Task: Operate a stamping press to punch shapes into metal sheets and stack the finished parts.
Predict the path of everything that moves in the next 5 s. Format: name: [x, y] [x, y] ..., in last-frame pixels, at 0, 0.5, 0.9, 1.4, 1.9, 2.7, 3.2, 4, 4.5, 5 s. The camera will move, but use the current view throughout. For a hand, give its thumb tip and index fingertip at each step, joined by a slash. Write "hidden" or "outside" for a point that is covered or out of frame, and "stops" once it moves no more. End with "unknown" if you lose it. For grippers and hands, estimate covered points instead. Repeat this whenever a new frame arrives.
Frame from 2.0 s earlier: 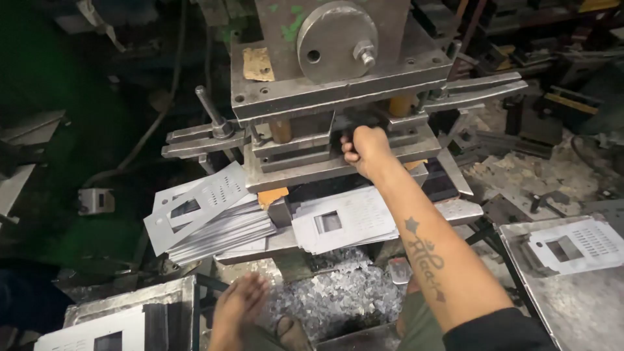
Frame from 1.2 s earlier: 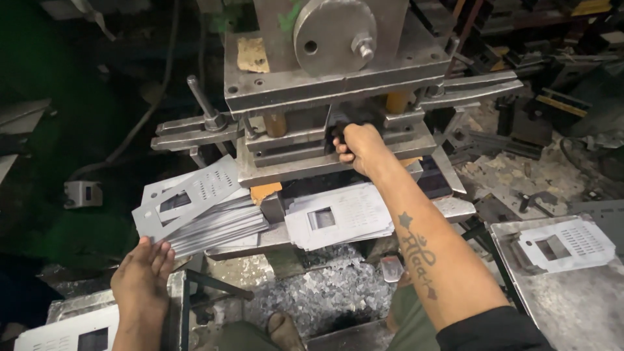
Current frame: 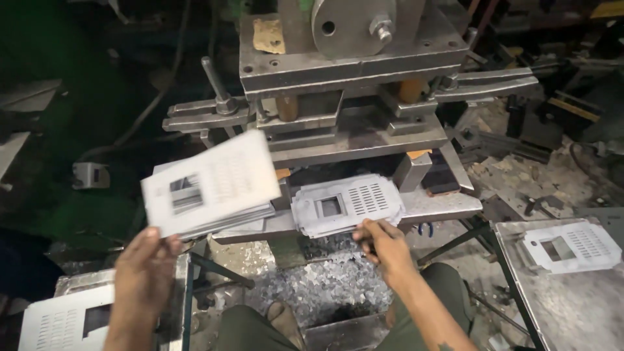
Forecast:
slotted metal sheet: [210, 186] [351, 128] [357, 110] [360, 109] [361, 108] [362, 110] [360, 106] [357, 211] [350, 205] [350, 205]
slotted metal sheet: hidden [203, 175] [203, 175] [203, 175] [203, 175] [203, 175] [202, 173] [283, 186] [343, 153] [360, 128]
left hand: [152, 234]/[159, 226] [290, 149]/[300, 156] [261, 212]/[273, 206] [156, 201]/[160, 196] [162, 194]/[154, 203] [163, 194]/[154, 202] [151, 194]/[149, 200] [210, 209]/[216, 208] [281, 158]/[292, 161] [298, 145]/[309, 151]
right hand: [367, 222]/[361, 226] [361, 147]/[349, 145] [355, 126]/[345, 126] [361, 130]/[351, 123] [359, 127]/[350, 122] [362, 127]/[352, 121] [362, 121]/[355, 116] [358, 232]/[351, 234] [357, 173]/[338, 180] [369, 140]/[361, 140]

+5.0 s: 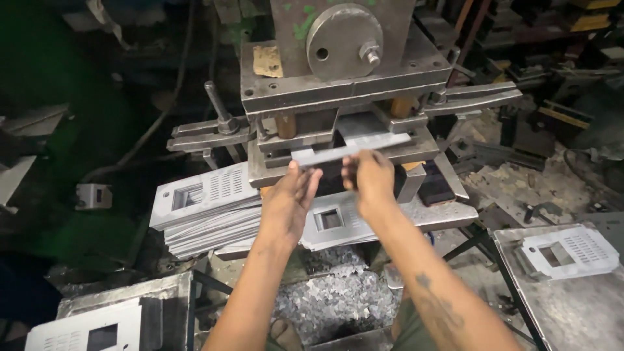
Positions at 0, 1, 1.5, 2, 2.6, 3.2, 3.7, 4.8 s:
slotted metal sheet: [351, 142] [354, 124] [355, 124] [356, 127] [346, 220] stops
slotted metal sheet: [203, 193] [203, 193] [203, 193] [200, 192] [176, 213] [172, 226] [311, 186] [354, 126]
left hand: [292, 161]/[304, 167] [163, 213]/[152, 219] [160, 210]/[149, 219] [155, 213]/[155, 223] [107, 264]/[115, 264] [114, 273]/[129, 271] [251, 216]/[263, 209] [142, 295]/[167, 291]
right hand: [361, 154]/[354, 154] [348, 143]/[343, 137] [353, 144]/[349, 135] [355, 137]/[351, 139] [364, 252]/[360, 268] [351, 260]/[344, 277] [332, 239]/[323, 228] [356, 148]/[345, 141]

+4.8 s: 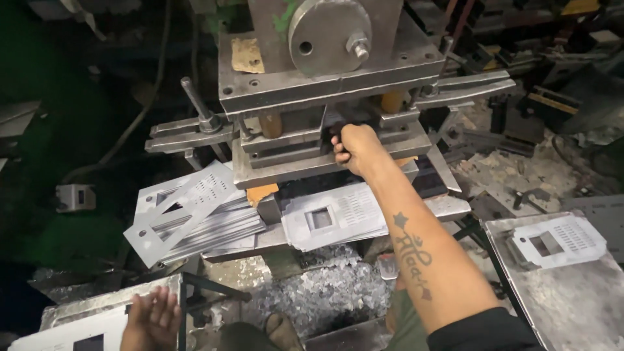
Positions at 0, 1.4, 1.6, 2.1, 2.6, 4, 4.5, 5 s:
slotted metal sheet: [344, 117] [338, 215] stops
slotted metal sheet: [183, 214] [199, 220] [294, 190] [336, 128] [339, 137] [350, 115] [347, 116] [333, 161]
left hand: [131, 297]/[158, 291] [130, 267]/[146, 260] [223, 219]/[236, 209] [275, 192]/[294, 187] [199, 218]/[211, 216] [219, 221]/[186, 196] [217, 218]/[182, 189] [210, 239]/[185, 199]
right hand: [346, 140]/[335, 133] [361, 231]/[359, 231] [356, 227]/[349, 242] [329, 134]/[325, 141] [344, 150]/[343, 151] [338, 128]/[334, 130] [342, 131]/[334, 126] [354, 181]/[353, 188]

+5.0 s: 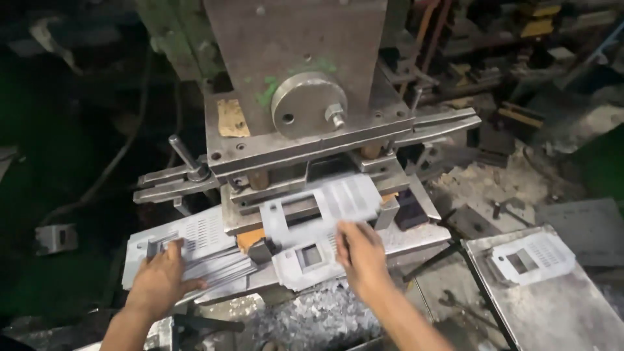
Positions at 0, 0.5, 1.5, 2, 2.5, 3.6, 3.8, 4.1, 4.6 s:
slotted metal sheet: [321, 209] [329, 246] [332, 258] stops
slotted metal sheet: [179, 243] [181, 235] [183, 245] [182, 247] [183, 244] [262, 233] [318, 202] [337, 155] [338, 154]
left hand: [204, 285]/[177, 245] [192, 276]/[174, 238] [188, 268]/[159, 250] [131, 280]/[137, 282] [123, 284]/[131, 288] [189, 289]/[208, 283] [257, 240]/[272, 235] [251, 224]/[274, 219] [227, 265]/[189, 239]
right hand: [342, 224]/[342, 231] [349, 267]/[346, 277] outside unknown

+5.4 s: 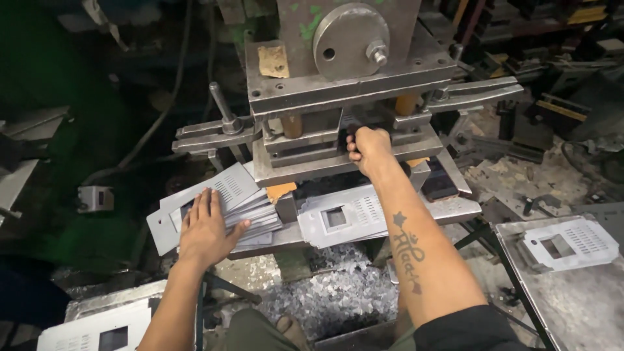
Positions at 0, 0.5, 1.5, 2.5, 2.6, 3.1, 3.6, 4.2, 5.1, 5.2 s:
slotted metal sheet: [361, 120] [363, 122] [355, 215] stops
slotted metal sheet: [203, 206] [203, 206] [204, 206] [165, 230] [214, 212] [362, 137] [360, 120] [364, 119] [365, 119] [360, 115]
left hand: [248, 224]/[213, 194] [246, 222]/[213, 193] [158, 233]/[161, 243] [96, 277]/[107, 278] [148, 257]/[159, 254] [291, 163]/[320, 169] [240, 284]/[250, 284] [158, 249]/[166, 259] [158, 254]/[167, 255] [155, 259]/[160, 258]
right hand: [358, 140]/[351, 134] [359, 138]/[354, 133] [376, 233]/[371, 234] [364, 243]/[358, 255] [359, 242]/[350, 250] [359, 151]/[349, 156] [355, 139]/[350, 133] [355, 137]/[346, 139] [354, 128]/[349, 127] [357, 127]/[353, 127]

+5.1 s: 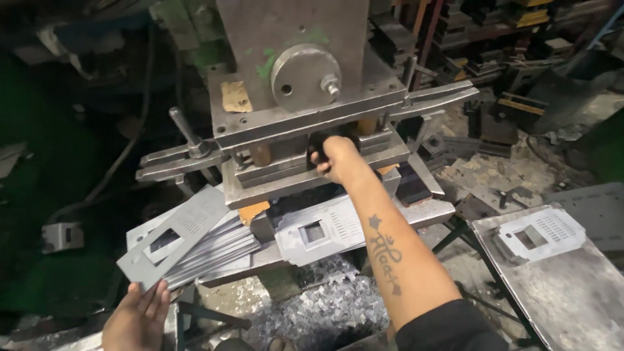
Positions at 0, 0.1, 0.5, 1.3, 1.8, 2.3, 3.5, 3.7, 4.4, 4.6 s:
slotted metal sheet: [329, 135] [324, 131] [338, 224] [330, 232] stops
slotted metal sheet: [175, 237] [168, 237] [151, 265] [150, 239] [321, 165] [329, 135] stops
left hand: [129, 291]/[140, 291] [126, 297]/[132, 295] [89, 323]/[101, 319] [70, 306]/[81, 293] [256, 186]/[271, 190] [227, 202]/[242, 206] [217, 260]/[196, 207] [219, 260]/[196, 207] [218, 268]/[196, 207] [220, 266]/[196, 207]
right hand: [321, 144]/[315, 143] [323, 143]/[318, 143] [361, 238]/[359, 241] [340, 258]/[332, 272] [326, 177]/[316, 181] [326, 152]/[319, 147] [329, 154]/[320, 150] stops

